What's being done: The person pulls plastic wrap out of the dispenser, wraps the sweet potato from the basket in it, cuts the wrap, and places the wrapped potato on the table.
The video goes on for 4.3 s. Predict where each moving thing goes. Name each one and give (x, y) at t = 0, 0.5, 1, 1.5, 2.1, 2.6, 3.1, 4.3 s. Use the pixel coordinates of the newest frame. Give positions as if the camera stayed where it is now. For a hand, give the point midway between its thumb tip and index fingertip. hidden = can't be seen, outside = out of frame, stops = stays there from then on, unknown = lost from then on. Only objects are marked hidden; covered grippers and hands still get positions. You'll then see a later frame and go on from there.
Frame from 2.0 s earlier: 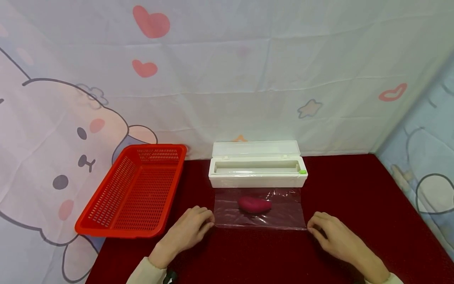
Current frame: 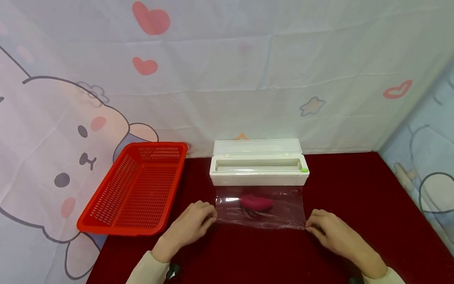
clear plastic wrap sheet: (260, 208) (260, 205) (260, 203) (259, 202) stops
left hand: (214, 215) (214, 210) (215, 203) (214, 195) (214, 187) (215, 186) (216, 188) (218, 194)
right hand: (300, 224) (300, 218) (300, 211) (299, 202) (295, 195) (293, 193) (292, 194) (291, 198)

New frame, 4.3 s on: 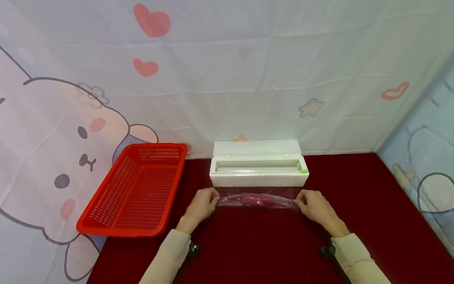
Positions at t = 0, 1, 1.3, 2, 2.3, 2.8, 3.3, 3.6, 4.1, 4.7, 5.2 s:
left hand: (218, 195) (216, 196) (215, 195) (220, 190) (225, 187) (234, 182) (242, 178) (244, 176) (252, 173) (263, 168) (276, 165)
right hand: (291, 198) (293, 199) (294, 198) (297, 189) (298, 184) (298, 176) (295, 170) stops

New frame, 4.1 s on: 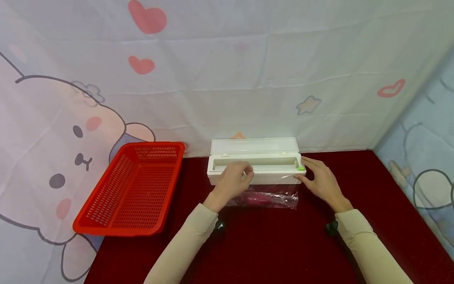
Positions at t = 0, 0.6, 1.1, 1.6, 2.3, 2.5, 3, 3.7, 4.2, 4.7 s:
left hand: (249, 171) (261, 166) (273, 164) (286, 164) (294, 166) (296, 166) (296, 168) (292, 169) stops

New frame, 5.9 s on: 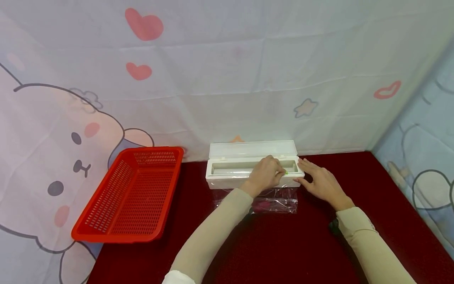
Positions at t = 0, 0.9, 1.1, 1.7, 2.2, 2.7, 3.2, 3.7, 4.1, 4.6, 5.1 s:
green slide cutter: (285, 173) (273, 172) (271, 172) (265, 173) (255, 173) (250, 174) (249, 174) (243, 174) (238, 174) (229, 174) (221, 175)
left hand: (280, 171) (269, 171) (267, 171) (262, 171) (252, 171) (247, 172) (246, 171) (240, 172) (236, 172) (228, 173) (221, 173)

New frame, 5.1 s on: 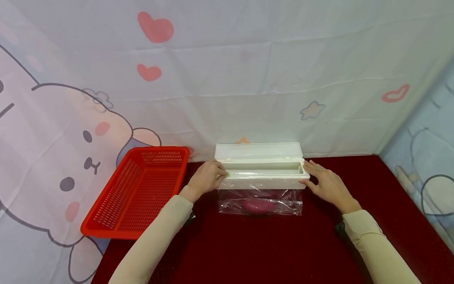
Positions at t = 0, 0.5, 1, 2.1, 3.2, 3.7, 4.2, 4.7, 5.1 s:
green slide cutter: (226, 175) (216, 174) stops
left hand: (226, 173) (214, 173) (214, 173) (218, 172) (224, 174) stops

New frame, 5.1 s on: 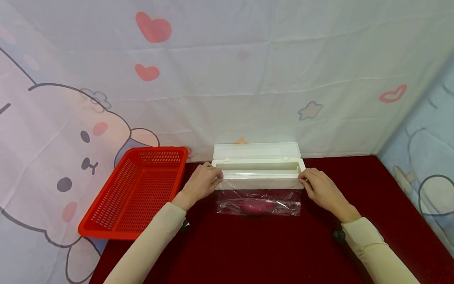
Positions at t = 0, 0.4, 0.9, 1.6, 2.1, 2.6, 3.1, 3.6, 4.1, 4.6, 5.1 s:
left hand: (220, 177) (220, 178) (219, 180) (218, 183) (219, 184) (220, 186) (218, 188) (218, 190) (217, 193) (218, 196) (218, 199)
right hand: (294, 178) (294, 180) (295, 182) (296, 183) (298, 186) (300, 189) (298, 193) (298, 197) (298, 200) (299, 202) (298, 206)

